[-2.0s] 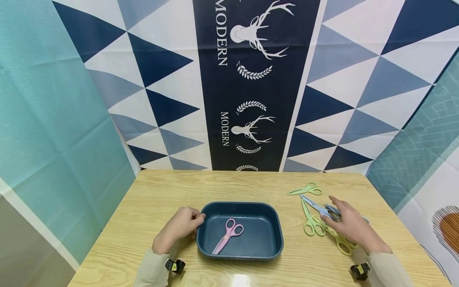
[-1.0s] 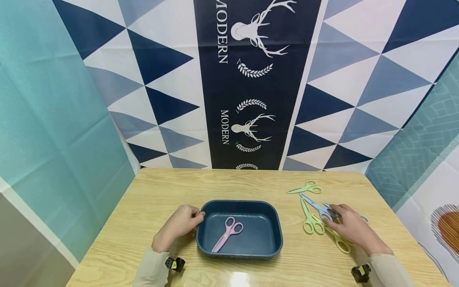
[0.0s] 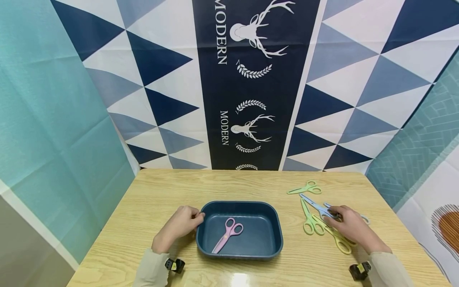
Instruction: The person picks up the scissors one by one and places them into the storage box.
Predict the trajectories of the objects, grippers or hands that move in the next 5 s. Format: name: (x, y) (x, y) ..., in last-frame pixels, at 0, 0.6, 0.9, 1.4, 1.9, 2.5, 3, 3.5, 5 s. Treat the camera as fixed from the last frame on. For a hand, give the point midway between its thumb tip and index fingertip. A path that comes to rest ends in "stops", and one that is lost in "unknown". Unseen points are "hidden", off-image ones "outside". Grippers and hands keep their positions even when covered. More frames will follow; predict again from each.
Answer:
light blue scissors: (317, 207) (317, 207) (317, 207) (318, 208) (318, 208) (318, 208) (316, 206) (314, 205) (301, 195)
right hand: (333, 214) (334, 215) (334, 215) (336, 216) (337, 217) (337, 215) (336, 212) (335, 210) (321, 202)

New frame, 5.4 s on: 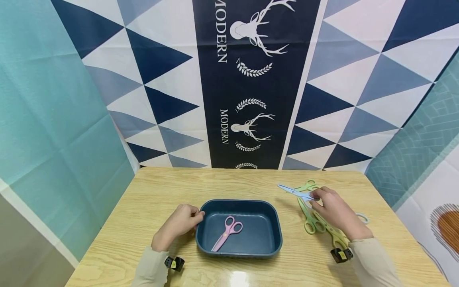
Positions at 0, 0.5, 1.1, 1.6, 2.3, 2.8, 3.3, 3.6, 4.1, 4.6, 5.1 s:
light blue scissors: (298, 194) (294, 192) (288, 190) (284, 190) (277, 191) (272, 191) (269, 192) (267, 192) (264, 192) (259, 193) (256, 195)
right hand: (317, 200) (313, 198) (308, 196) (304, 196) (297, 195) (292, 196) (289, 196) (287, 196) (284, 196) (280, 196) (275, 196)

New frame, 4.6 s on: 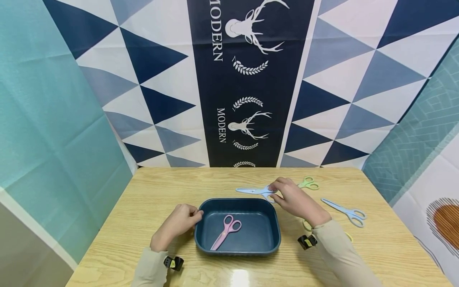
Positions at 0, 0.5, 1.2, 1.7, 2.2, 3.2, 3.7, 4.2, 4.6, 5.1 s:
light blue scissors: (257, 191) (254, 194) (251, 196) (247, 197) (245, 199) (239, 203) (237, 205) (232, 207) (228, 210) (226, 214)
right hand: (278, 193) (273, 194) (270, 194) (266, 195) (264, 196) (257, 198) (255, 199) (250, 200) (246, 202) (243, 205)

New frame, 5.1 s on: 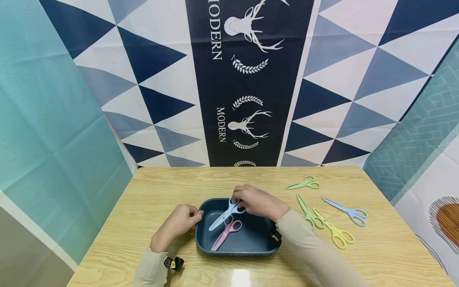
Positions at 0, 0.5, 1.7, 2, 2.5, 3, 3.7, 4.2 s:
light blue scissors: (226, 214) (223, 219) (217, 228) stops
right hand: (243, 206) (239, 210) (231, 217) (231, 219) (231, 219) (232, 220) (232, 218) (230, 214)

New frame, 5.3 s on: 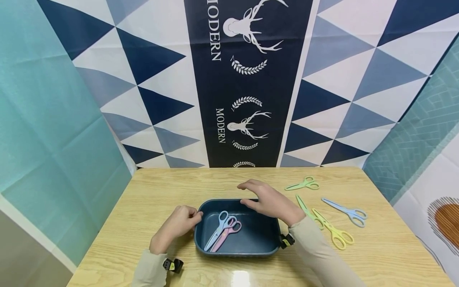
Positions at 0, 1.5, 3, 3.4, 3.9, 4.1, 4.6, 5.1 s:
right hand: (247, 194) (296, 189) (316, 178) (317, 178) (317, 180) (317, 181) (316, 184) (318, 185)

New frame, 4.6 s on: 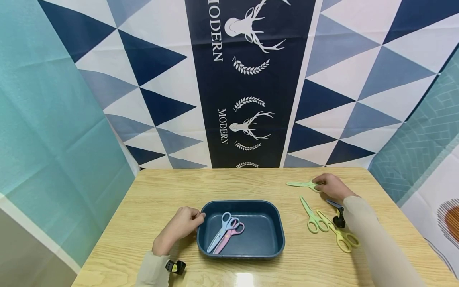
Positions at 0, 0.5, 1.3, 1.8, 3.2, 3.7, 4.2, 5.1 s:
light green scissors: (306, 184) (306, 185) (306, 186) (307, 186) (304, 187) (303, 187) (301, 186) (295, 187)

